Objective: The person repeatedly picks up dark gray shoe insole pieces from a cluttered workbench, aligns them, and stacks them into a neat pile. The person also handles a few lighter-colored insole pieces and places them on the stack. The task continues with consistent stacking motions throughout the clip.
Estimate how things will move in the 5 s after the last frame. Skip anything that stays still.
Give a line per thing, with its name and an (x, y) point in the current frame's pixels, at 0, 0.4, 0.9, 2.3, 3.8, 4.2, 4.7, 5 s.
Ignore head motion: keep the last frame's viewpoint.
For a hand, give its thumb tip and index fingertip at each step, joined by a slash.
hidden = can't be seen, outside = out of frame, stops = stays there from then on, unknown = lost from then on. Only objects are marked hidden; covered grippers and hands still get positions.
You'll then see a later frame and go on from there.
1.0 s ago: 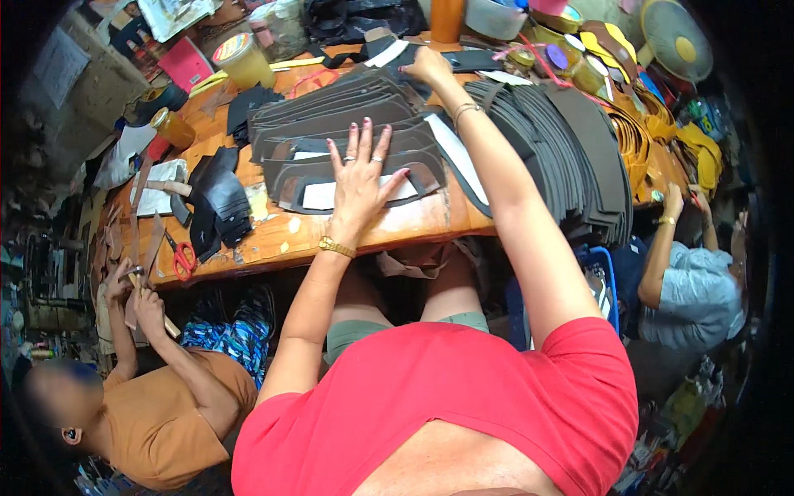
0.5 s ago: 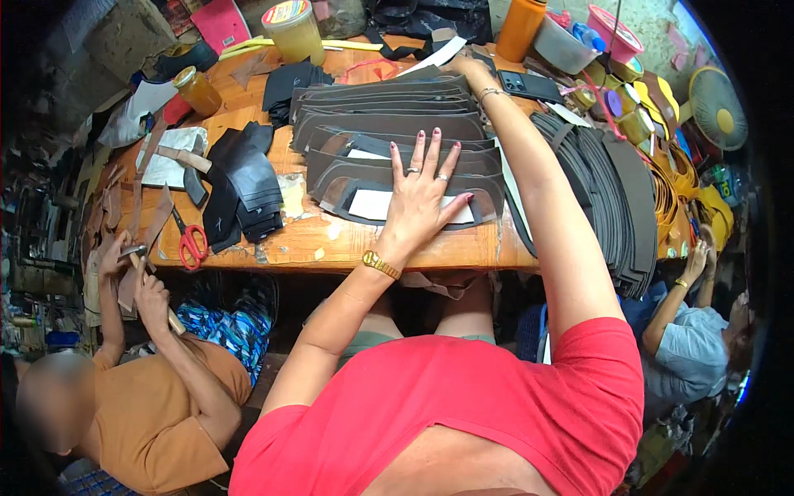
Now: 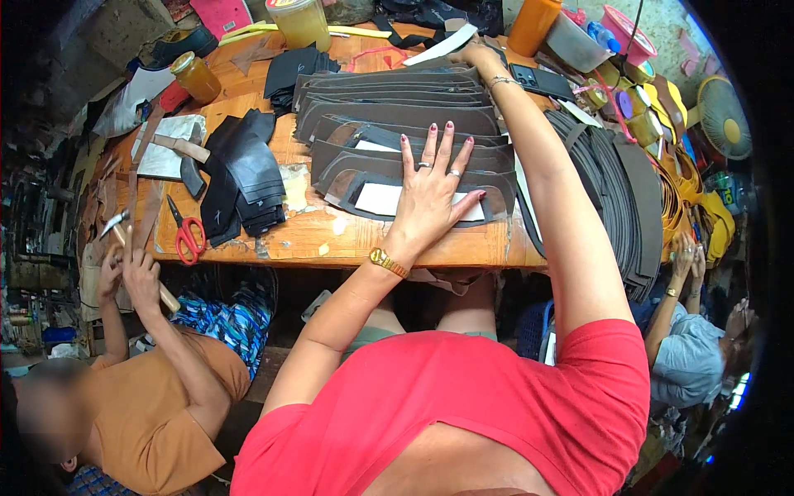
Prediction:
bundle of blue-gray padded pieces with white backing: (442, 48) (439, 47) (450, 42) (578, 144) (548, 197) stops
bunch of dark gray insole pieces: hidden hidden hidden hidden (640, 188) (630, 195) (450, 264) (388, 267)
brown-gray insole piece: hidden hidden hidden hidden (641, 180) (633, 190) (473, 246) (412, 248)
right hand: (447, 62)/(472, 46) (444, 57)/(470, 38) (465, 53)/(479, 38) (614, 100)/(603, 93) (633, 209)/(647, 196) (645, 228)/(651, 202) (497, 280)/(480, 250) (442, 283)/(428, 264)

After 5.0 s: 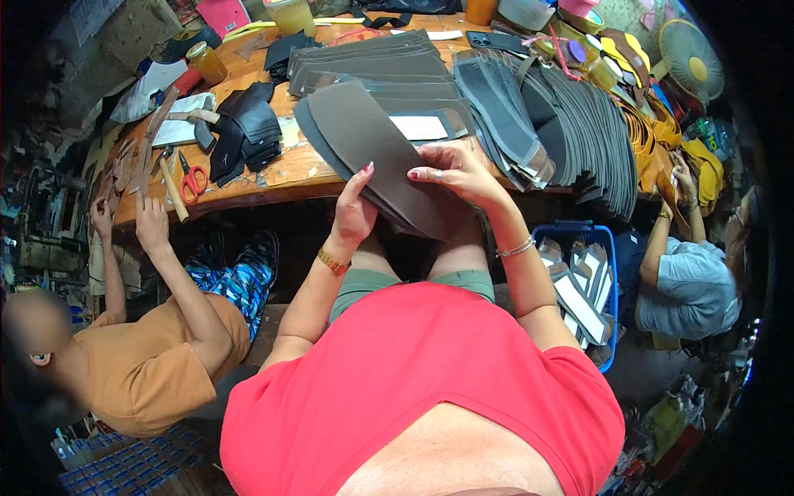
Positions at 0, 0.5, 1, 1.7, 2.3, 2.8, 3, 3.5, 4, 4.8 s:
bunch of dark gray insole pieces: (366, 174) (326, 168) (345, 190) (335, 190) (339, 188) (380, 208) (355, 190) (321, 169) (291, 182) (305, 171)
brown-gray insole piece: (385, 155) (363, 156) (374, 169) (366, 169) (375, 166) (352, 162) (342, 161) (363, 141) (357, 114) (357, 114)
blue-gray padded piece with brown edges: hidden hidden (510, 120) (507, 115) (461, 124) (364, 158) (384, 168) (364, 131) (401, 134) (380, 105)
left hand: (361, 168)/(379, 156) (347, 174)/(358, 165) (353, 165)/(359, 158) (344, 174)/(353, 165) (355, 171)/(362, 160) (366, 178)/(376, 165) (358, 171)/(370, 157) (301, 155)/(319, 141) (267, 168)/(288, 149) (279, 158)/(307, 140)
right hand: (411, 175)/(399, 165) (437, 156)/(435, 157) (497, 120)/(514, 111) (496, 119)/(510, 108) (452, 97)/(466, 96) (383, 157)/(400, 144) (392, 160)/(408, 154) (401, 130)/(409, 119) (384, 158)/(374, 118) (376, 114)/(366, 84)

